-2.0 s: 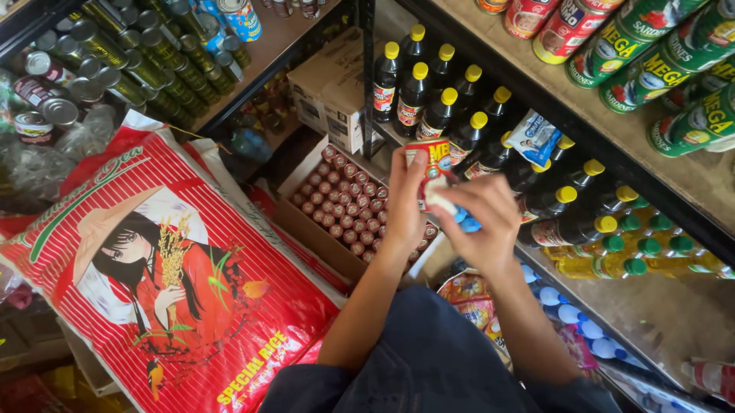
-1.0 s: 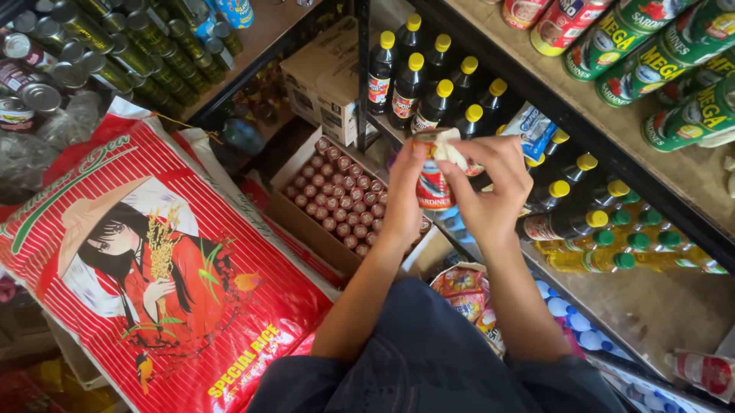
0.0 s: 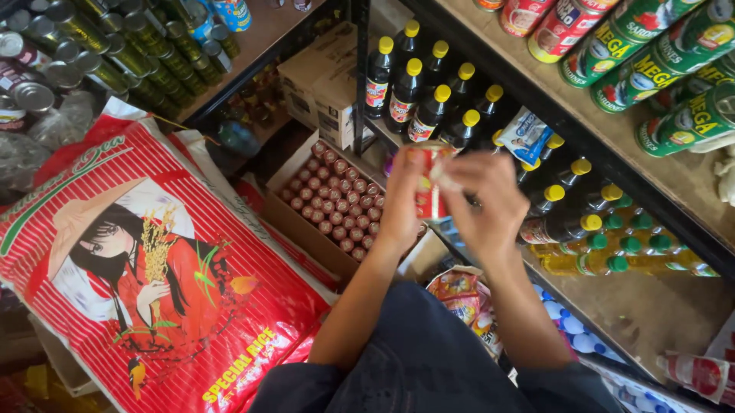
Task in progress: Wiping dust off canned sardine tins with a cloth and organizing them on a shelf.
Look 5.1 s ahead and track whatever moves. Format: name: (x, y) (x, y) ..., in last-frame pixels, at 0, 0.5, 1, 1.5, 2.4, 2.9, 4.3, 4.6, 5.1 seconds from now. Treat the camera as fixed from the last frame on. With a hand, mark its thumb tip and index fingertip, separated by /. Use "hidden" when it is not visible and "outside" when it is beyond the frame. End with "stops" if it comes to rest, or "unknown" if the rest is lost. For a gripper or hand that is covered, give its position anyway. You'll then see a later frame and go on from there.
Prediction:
red Mega sardine can: (430, 180) (418, 169) (406, 163) (418, 171) (415, 167) (426, 177) (431, 178) (411, 166) (428, 171)
small white cloth: (443, 172) (424, 205) (419, 204) (424, 195) (421, 181) (436, 157) (440, 148) (415, 182) (433, 161)
left hand: (417, 152)/(435, 148) (407, 147)/(423, 133) (388, 136)/(402, 132) (411, 149)/(424, 134) (401, 143)/(408, 129) (410, 147)/(419, 134) (427, 152)/(437, 145) (393, 145)/(409, 139) (414, 149)/(424, 140)
right hand: (437, 176)/(439, 179) (423, 206)/(424, 218) (415, 206)/(418, 207) (420, 195)/(425, 198) (426, 184)/(428, 190) (439, 161)/(439, 165) (435, 153)/(441, 146) (422, 187)/(421, 183) (430, 168)/(433, 163)

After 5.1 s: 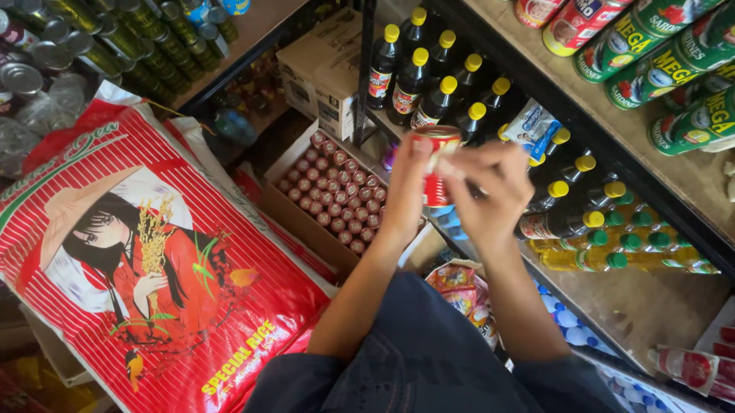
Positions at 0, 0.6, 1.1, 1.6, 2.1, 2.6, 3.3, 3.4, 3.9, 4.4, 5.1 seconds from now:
red Mega sardine can: (436, 168) (434, 173) (426, 168) (424, 167) (420, 165) (415, 159) (437, 171) (434, 176) (431, 172) (423, 164) (434, 171)
small white cloth: (443, 158) (442, 154) (443, 164) (435, 172) (431, 181) (425, 187) (454, 153) (452, 152) (447, 162) (431, 181) (449, 155)
left hand: (423, 145)/(433, 135) (425, 142)/(446, 133) (417, 144)/(431, 134) (419, 142)/(428, 135) (411, 140)/(420, 129) (405, 134)/(416, 129) (437, 146)/(444, 137) (430, 149)/(444, 145) (426, 144)/(434, 137) (412, 137)/(423, 132) (423, 144)/(437, 139)
right hand: (441, 165)/(443, 160) (440, 164)/(441, 156) (439, 171)/(441, 161) (436, 178)/(439, 170) (432, 193)/(435, 183) (425, 198)/(425, 188) (447, 157)/(450, 151) (443, 160)/(445, 155) (444, 167)/(447, 161) (433, 184)/(435, 179) (450, 156)/(449, 154)

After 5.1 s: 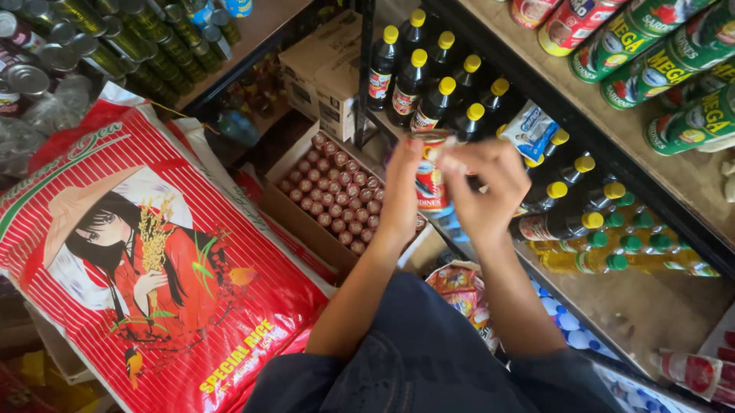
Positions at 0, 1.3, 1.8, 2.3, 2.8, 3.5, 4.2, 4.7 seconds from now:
small white cloth: (444, 155) (456, 148) (456, 165) (449, 180) (448, 190) (435, 181) (441, 175) (438, 173)
left hand: (419, 144)/(433, 140) (473, 196)/(450, 142) (457, 178)/(443, 149) (455, 174)/(436, 148) (458, 175)/(446, 150) (450, 164)/(446, 147) (451, 165)/(437, 146) (454, 163)/(441, 150)
right hand: (445, 155)/(444, 154) (455, 153)/(461, 150) (461, 171)/(459, 180) (454, 184)/(449, 188) (464, 192)/(448, 199) (447, 178)/(430, 190) (452, 169)/(438, 175) (450, 170)/(437, 177)

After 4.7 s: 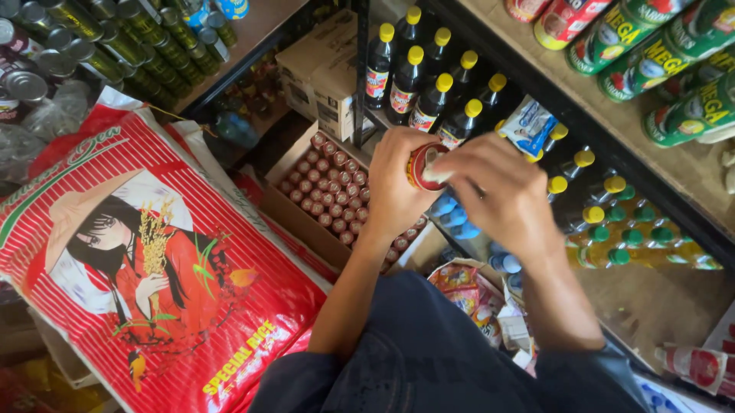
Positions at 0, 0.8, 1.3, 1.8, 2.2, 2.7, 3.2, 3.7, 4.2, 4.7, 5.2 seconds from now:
red Mega sardine can: (426, 168) (433, 167) (432, 167) (409, 153) (412, 160) (415, 167) (419, 164) (421, 164) (412, 158) (419, 158) (463, 172)
small white cloth: (435, 168) (450, 158) (438, 167) (431, 161) (422, 170) (427, 183) (417, 194) (437, 160) (413, 182) (412, 184) (498, 175)
left hand: (453, 157)/(439, 144) (456, 163)/(441, 145) (461, 165)/(448, 142) (406, 129)/(419, 133) (401, 137)/(424, 141) (401, 137)/(426, 146) (402, 133)/(429, 142) (407, 135)/(433, 145) (394, 129)/(423, 141) (397, 130)/(429, 141) (449, 138)/(475, 149)
right hand: (448, 164)/(435, 172) (461, 149)/(447, 158) (451, 163)/(441, 172) (440, 168)/(428, 173) (433, 176)/(421, 173) (432, 190)/(428, 184) (419, 196)/(414, 195) (438, 171)/(431, 166) (424, 182)/(413, 190) (428, 186)/(414, 190) (511, 179)/(495, 187)

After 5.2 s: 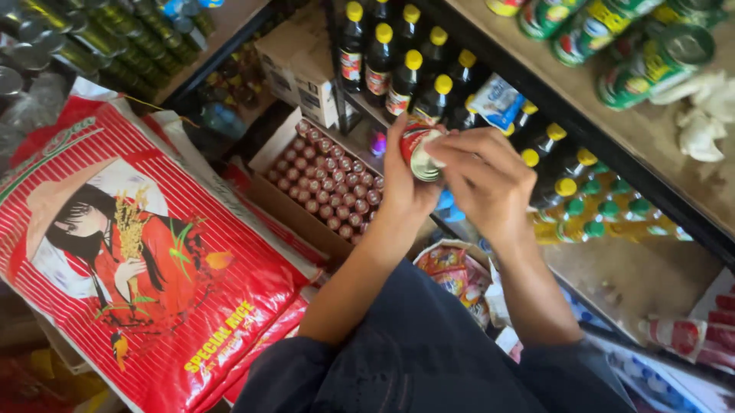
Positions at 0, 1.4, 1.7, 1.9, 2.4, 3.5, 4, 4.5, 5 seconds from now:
red Mega sardine can: (421, 149) (553, 252) (561, 257) (557, 247) (573, 242) (731, 215) outside outside outside
small white cloth: (433, 146) (621, 253) (621, 252) (602, 274) (605, 285) hidden (699, 135) (689, 139) (681, 126)
left hand: (405, 115)/(433, 126) (549, 209)/(564, 212) (554, 212)/(567, 214) (571, 228)/(563, 209) (593, 218)/(577, 202) outside (708, 145)/(721, 120) (689, 149)/(713, 113) (682, 132)/(696, 110)
right hand: (444, 148)/(431, 157) (622, 263)/(633, 251) (615, 262)/(620, 254) (603, 280)/(609, 266) (602, 286)/(610, 274) (667, 243)/(704, 218) outside (728, 22)/outside (729, 41)/outside

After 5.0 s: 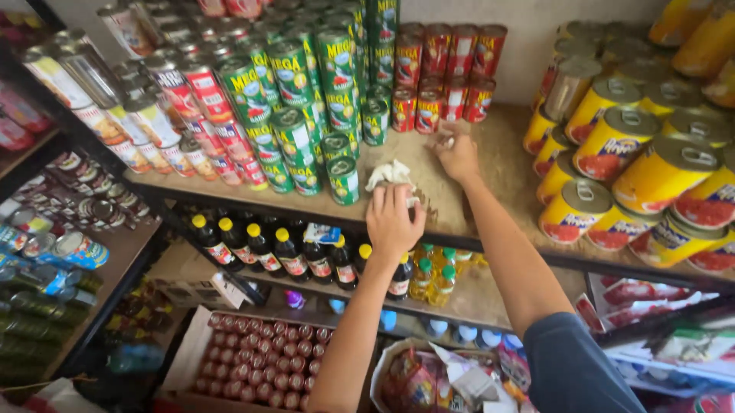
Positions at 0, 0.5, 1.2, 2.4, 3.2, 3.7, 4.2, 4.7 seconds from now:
red Mega sardine can: (427, 112) (427, 112) (448, 61) (435, 64) (435, 64) hidden hidden hidden
small white cloth: (412, 202) (416, 204) (417, 209) (415, 209) (415, 205) (362, 260) (288, 317) (303, 327)
red Mega sardine can: (403, 110) (403, 110) (403, 110) (461, 79) (462, 67) hidden hidden hidden
left hand: (417, 204)/(410, 192) (418, 208)/(414, 199) (420, 214)/(417, 202) (417, 214)/(415, 204) (419, 210)/(415, 201) (358, 275)/(355, 269) (270, 346)/(265, 339) (228, 366)/(213, 361)
right hand: (431, 144)/(443, 126) (430, 137)/(438, 123) (436, 69)/(458, 64) (444, 89)/(460, 78) (457, 88)/(459, 94) (366, 264)/(356, 248) (286, 323)/(285, 312) (302, 330)/(300, 320)

